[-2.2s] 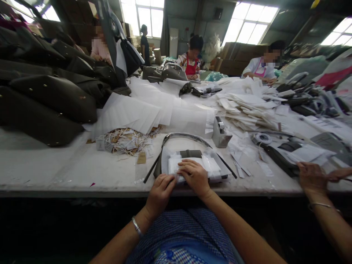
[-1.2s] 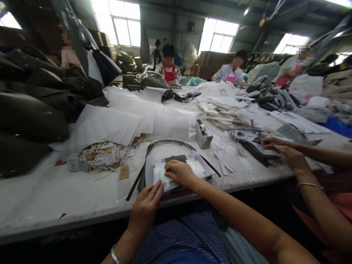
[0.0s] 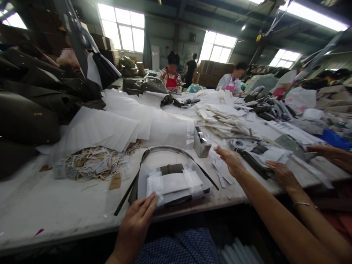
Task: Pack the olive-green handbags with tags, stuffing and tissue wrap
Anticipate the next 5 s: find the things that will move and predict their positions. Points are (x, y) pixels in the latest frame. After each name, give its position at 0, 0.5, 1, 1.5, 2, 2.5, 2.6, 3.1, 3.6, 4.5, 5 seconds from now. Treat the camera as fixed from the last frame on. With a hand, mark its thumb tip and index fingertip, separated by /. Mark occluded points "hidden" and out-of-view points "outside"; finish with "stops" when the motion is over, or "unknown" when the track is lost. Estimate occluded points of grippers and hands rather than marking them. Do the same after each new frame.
right hand: (217, 146)/(214, 150) (214, 154)/(215, 157) (218, 153)/(218, 155) (218, 151)/(219, 152) (227, 155)/(226, 155) (177, 210)/(182, 207) (167, 209)/(174, 205) (159, 194)/(161, 190) (158, 194)/(160, 190) (155, 187)/(156, 179) (153, 186)/(148, 164)

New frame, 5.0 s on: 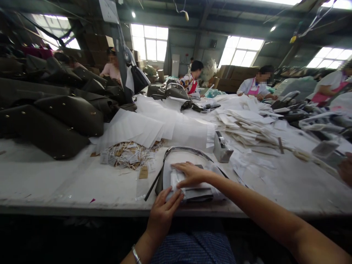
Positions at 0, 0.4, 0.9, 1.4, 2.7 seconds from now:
olive-green handbag wrapped in white tissue: (190, 183) (190, 183) (196, 183) (199, 180) (228, 204)
left hand: (175, 204)/(184, 195) (173, 204)/(184, 198) (163, 185)/(166, 177) (156, 163)/(161, 155) (186, 164)/(185, 162)
right hand: (176, 181)/(172, 162) (172, 175)/(173, 167) (212, 167)/(211, 161) (228, 164)/(224, 155) (216, 152)/(203, 143)

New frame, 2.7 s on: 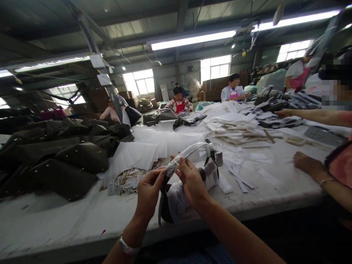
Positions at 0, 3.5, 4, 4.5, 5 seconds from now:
olive-green handbag wrapped in white tissue: (190, 191) hidden hidden hidden (172, 200)
coiled strap in clear plastic: hidden hidden hidden (44, 199) (133, 184)

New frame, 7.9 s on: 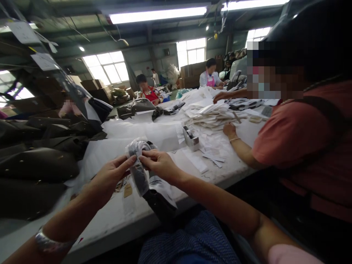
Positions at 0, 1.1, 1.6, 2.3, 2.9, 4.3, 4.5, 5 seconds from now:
olive-green handbag wrapped in white tissue: (155, 192) (151, 177) (149, 181) (145, 184) (146, 183) (148, 180) (148, 181) (152, 172)
coiled strap in clear plastic: (139, 163) (142, 150) (142, 151) (141, 160) (137, 168) hidden hidden hidden
brown paper strip: hidden (213, 153) (161, 154) (156, 158) (134, 151) hidden hidden hidden
left hand: (140, 157)/(143, 156) (137, 148)/(139, 149) (139, 148)/(144, 150) (146, 152)/(151, 151) (143, 152)/(131, 140) (141, 161)/(143, 155) stops
right hand: (139, 158)/(136, 158) (218, 155)/(216, 156) (170, 157)/(170, 157) (150, 152)/(147, 154) (147, 152)/(147, 156) (142, 163)/(144, 163) (147, 160)/(145, 162) (143, 159)/(145, 164)

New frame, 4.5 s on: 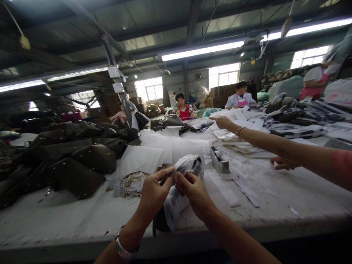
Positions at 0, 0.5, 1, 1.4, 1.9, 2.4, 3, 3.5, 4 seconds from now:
olive-green handbag wrapped in white tissue: (177, 195) (181, 187) (184, 182) (180, 194) (181, 189) (179, 185) (178, 187) (177, 191) (173, 195)
coiled strap in clear plastic: hidden hidden hidden (162, 193) (162, 186) (159, 186) (158, 188) (157, 192) hidden
left hand: (175, 175)/(175, 168) (172, 176)/(173, 166) (177, 182)/(176, 165) (177, 176)/(176, 171) (174, 169)/(171, 168) (171, 168)/(168, 168) (172, 170)/(169, 169) (170, 170)/(167, 170) (170, 173)/(170, 171)
right hand: (179, 174)/(175, 175) (175, 172)/(175, 177) (176, 173)/(175, 178) (179, 173)/(175, 176) (221, 157)/(220, 157) (224, 151)/(223, 157) (229, 168)/(229, 171) (236, 173)/(235, 178) (194, 187)/(187, 184)

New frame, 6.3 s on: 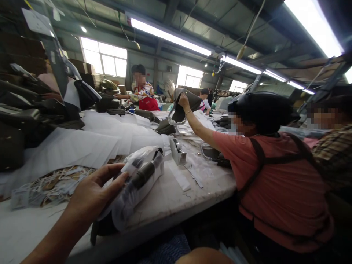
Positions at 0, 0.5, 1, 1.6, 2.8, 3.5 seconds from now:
olive-green handbag wrapped in white tissue: (135, 187) (137, 186) (136, 182) (139, 183) (141, 187) (144, 192)
coiled strap in clear plastic: hidden hidden hidden (130, 168) (126, 171) (129, 182)
left hand: (130, 173)/(124, 167) (131, 172)/(128, 167) (131, 177)/(128, 170) (135, 182)/(133, 174) (132, 183)/(128, 174) (144, 181)/(137, 171)

